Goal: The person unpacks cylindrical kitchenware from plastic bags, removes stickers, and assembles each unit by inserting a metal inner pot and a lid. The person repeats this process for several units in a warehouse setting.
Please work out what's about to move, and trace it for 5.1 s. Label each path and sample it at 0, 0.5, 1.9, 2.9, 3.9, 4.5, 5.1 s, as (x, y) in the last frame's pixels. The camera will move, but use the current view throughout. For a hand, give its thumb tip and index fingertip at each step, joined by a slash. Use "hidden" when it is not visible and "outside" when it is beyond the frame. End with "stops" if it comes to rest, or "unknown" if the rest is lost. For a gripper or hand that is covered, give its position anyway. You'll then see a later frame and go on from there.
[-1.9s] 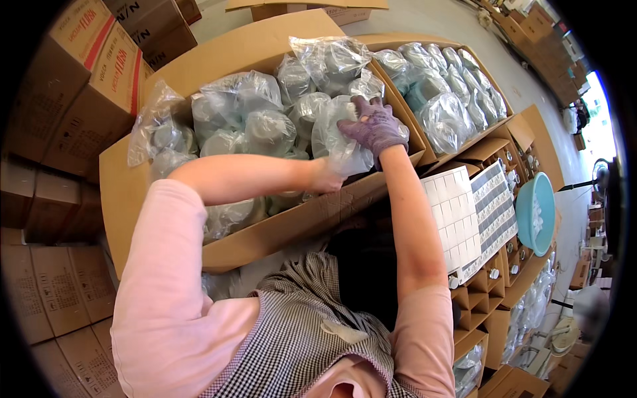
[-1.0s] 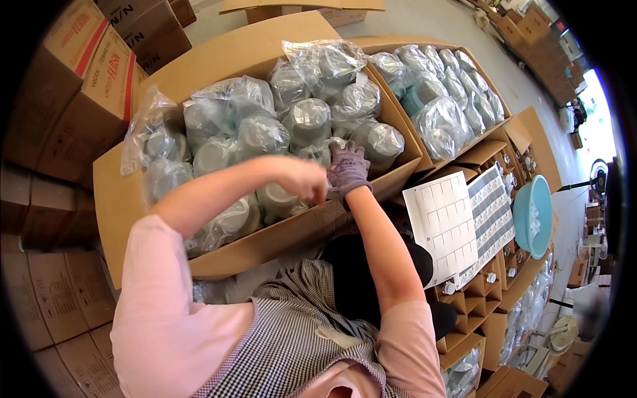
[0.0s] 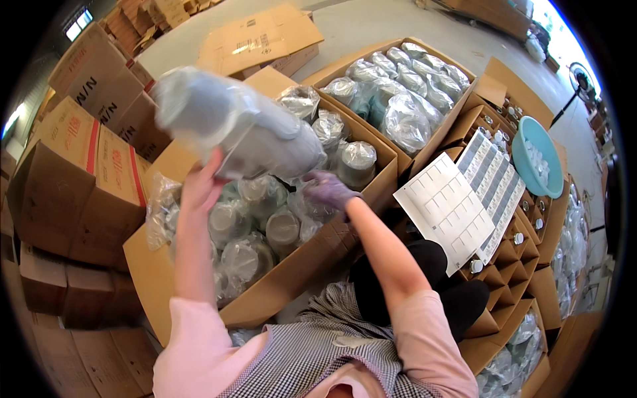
beige thermos shell: (244, 127) (461, 263) (511, 307) (513, 316) (498, 307) (483, 303) (495, 325)
clear plastic bag: (244, 127) (464, 259) (494, 336) (498, 344) (466, 312) (453, 320) (459, 344)
black oval brand sticker: hidden (499, 199) (499, 307) (495, 314) (509, 325) hidden hidden
round grey thermos base cap: hidden (508, 140) (519, 258) (520, 265) (520, 266) (524, 268) (530, 304)
left hand: (216, 151)/(223, 146) (392, 262)/(397, 241) (481, 298)/(494, 284) (479, 301)/(492, 294) (491, 343)/(497, 338) (400, 233)/(397, 229) (462, 276)/(471, 253)
right hand: (302, 193)/(305, 178) (533, 211)/(530, 193) (532, 272)/(528, 267) (538, 282)/(527, 275) (537, 281)/(529, 276) (550, 290)/(533, 274) (536, 289)/(543, 290)

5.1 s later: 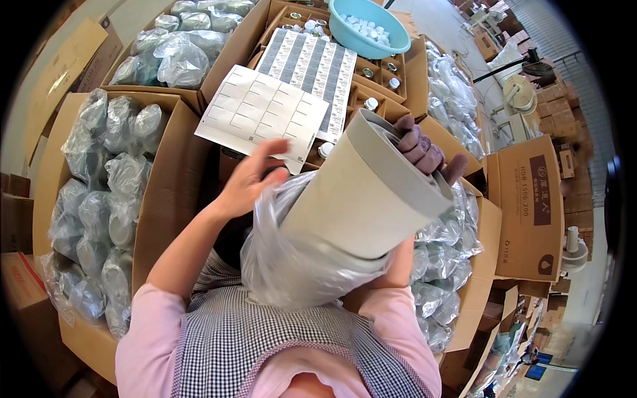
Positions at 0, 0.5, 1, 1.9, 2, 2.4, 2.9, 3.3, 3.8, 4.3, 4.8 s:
beige thermos shell: (343, 209) (316, 185) (323, 201) (326, 204) (326, 204) (326, 204) (328, 205) (324, 202) (334, 203) (325, 200) (319, 196)
clear plastic bag: (299, 254) (309, 230) (300, 255) (311, 258) (310, 257) (312, 257) (319, 257) (304, 252) stops
blue and white barcode sticker: hidden (336, 159) (357, 180) (349, 182) (351, 184) (355, 188) (380, 201) (209, 154) hidden hidden hidden
round grey thermos base cap: (403, 161) (358, 119) (385, 143) (373, 138) (372, 137) (370, 136) (366, 134) (383, 143) (367, 129) (371, 128) (368, 134)
left hand: (287, 171)/(289, 143) (312, 234)/(301, 196) (276, 207)/(284, 189) (335, 178)/(333, 174) (336, 172)/(335, 171) (342, 180)/(346, 187) (359, 197)/(367, 200) (205, 151)/(204, 151) (241, 161)/(236, 155) (230, 161)/(206, 154) (307, 244)/(297, 199)
right hand: (398, 140)/(416, 140) (431, 132)/(404, 108) (392, 149)/(388, 137) (375, 145)/(373, 134) (374, 144)/(371, 133) (371, 146)/(370, 132) (369, 145)/(367, 130) (371, 163)/(390, 138) (378, 159)/(389, 137) (365, 155)/(377, 129) (362, 158)/(375, 137)

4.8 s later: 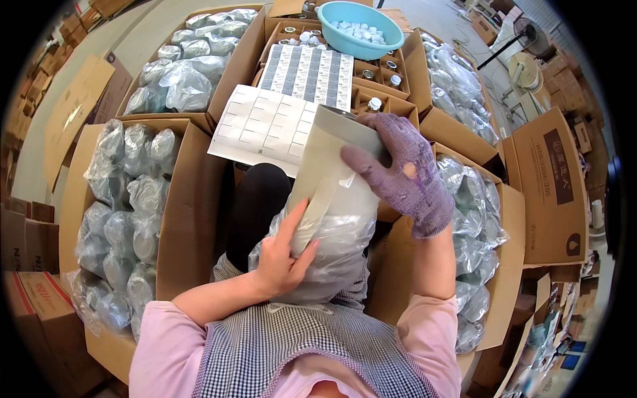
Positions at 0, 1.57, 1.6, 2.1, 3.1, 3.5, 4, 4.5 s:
beige thermos shell: (328, 199) (331, 203) (336, 202) (346, 196) (343, 172) stops
clear plastic bag: (323, 254) (334, 265) (335, 266) (325, 264) (317, 251) stops
mostly used white label sheet: (264, 129) (264, 129) (264, 129) (269, 129) (279, 144) (276, 100) (272, 108) (277, 98)
round grey thermos base cap: (353, 127) (348, 131) (354, 132) (371, 128) (353, 96) stops
left hand: (315, 245)/(300, 202) (299, 241)/(285, 214) (297, 241)/(283, 215) (291, 109)/(285, 102) (255, 97)/(252, 102) (233, 85)/(234, 73) (230, 84)/(231, 69) (268, 86)/(267, 57)
right hand: (350, 152)/(363, 130) (403, 104)/(371, 111) (406, 96)/(366, 113) (430, 131)/(400, 141) (331, 121)/(336, 114) (362, 65)/(350, 65) (330, 117)/(328, 93) (309, 98)/(310, 86)

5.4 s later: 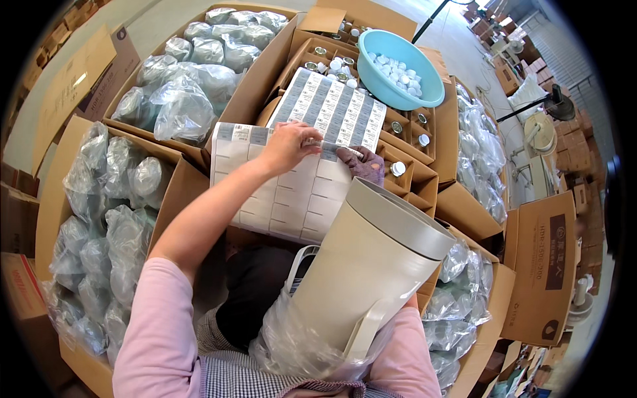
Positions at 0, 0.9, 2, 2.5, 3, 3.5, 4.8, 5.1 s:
beige thermos shell: (356, 284) (356, 284) (337, 300) (338, 303) (338, 301) (340, 303) (344, 306) (323, 313)
clear plastic bag: (309, 343) (309, 343) (312, 343) (312, 345) (313, 344) (314, 346) (329, 338) (271, 360)
mostly used white label sheet: (279, 184) (266, 188) (248, 177) stops
grey and white barcode label: (323, 147) (319, 157) (373, 290) (371, 284) (368, 281) (367, 283) (365, 275) hidden
round grey thermos base cap: (400, 217) (400, 217) (387, 241) (393, 250) (394, 257) (399, 265) (414, 278) outside
left hand: (317, 152)/(318, 141) (312, 160)/(313, 156) (357, 273)/(344, 270) (360, 271)/(349, 268) (357, 269)/(347, 266) (360, 272)/(346, 265) (327, 340)/(314, 290) (299, 264)/(308, 259)
right hand: (339, 150)/(340, 152) (341, 168)/(335, 154) (404, 247)/(391, 213) (396, 267)/(397, 219) (385, 285)/(391, 219) (386, 299)/(391, 224) (387, 300)/(400, 233) (396, 361)/(398, 310)

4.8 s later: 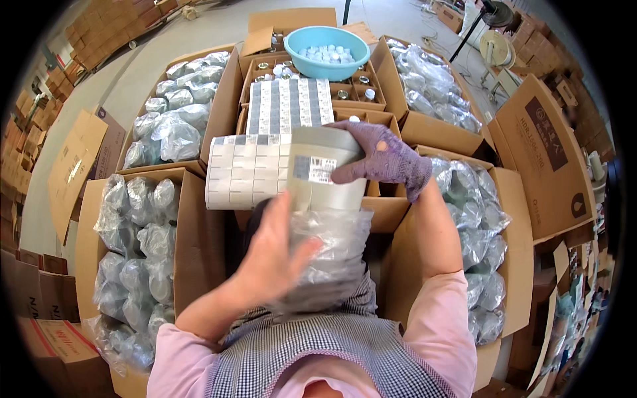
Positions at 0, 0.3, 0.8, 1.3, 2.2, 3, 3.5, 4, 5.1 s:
beige thermos shell: (323, 214) (313, 228) (314, 204) (308, 199) (308, 199) (308, 199) (308, 199) (318, 187) (316, 197)
clear plastic bag: (328, 254) (286, 292) (317, 263) (311, 259) stops
round grey thermos base cap: (326, 138) (324, 174) (319, 139) (329, 98) (316, 100) (296, 130) (351, 84) hidden (276, 110)
shiny silver thermos liner: hidden hidden (349, 126) (349, 126) (349, 126) (353, 118) (316, 70) (317, 122) (317, 157)
left hand: (313, 238)/(282, 192) (288, 206)/(296, 202) (266, 141)/(289, 137) (191, 133)/(246, 82) (312, 140)/(304, 111) (278, 133)/(282, 133) (281, 69)/(321, 71) (264, 121)/(299, 122) (255, 141)/(252, 113)
right hand: (338, 180)/(329, 134) (310, 168)/(310, 149) (367, 123)/(345, 124) (379, 110)/(351, 97) (311, 122)/(320, 102) (348, 116)/(354, 102) (345, 114)/(327, 77) (346, 130)/(340, 88) (320, 176)/(300, 154)

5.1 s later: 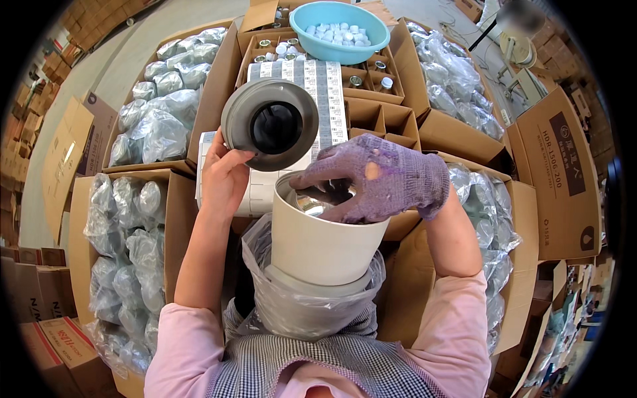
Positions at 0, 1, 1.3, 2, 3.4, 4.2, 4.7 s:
beige thermos shell: (320, 254) (320, 254) (320, 254) (320, 254) (320, 254) (317, 331) (342, 310)
clear plastic bag: (311, 306) (311, 306) (311, 306) (311, 306) (311, 306) (297, 350) (299, 347)
round grey thermos base cap: (270, 123) (342, 169) (357, 192) (347, 196) (303, 205) (341, 359) (400, 256)
left hand: (245, 154)/(242, 114) (309, 195)/(318, 148) (338, 224)/(342, 178) (324, 206)/(328, 184) (235, 159)/(273, 179) (330, 215)/(348, 248) (285, 310)/(291, 271)
right hand: (326, 218)/(302, 182) (408, 114)/(341, 125) (375, 142)/(324, 150) (380, 148)/(324, 158) (340, 234)/(303, 160) (361, 346)/(342, 315) (385, 249)/(405, 228)

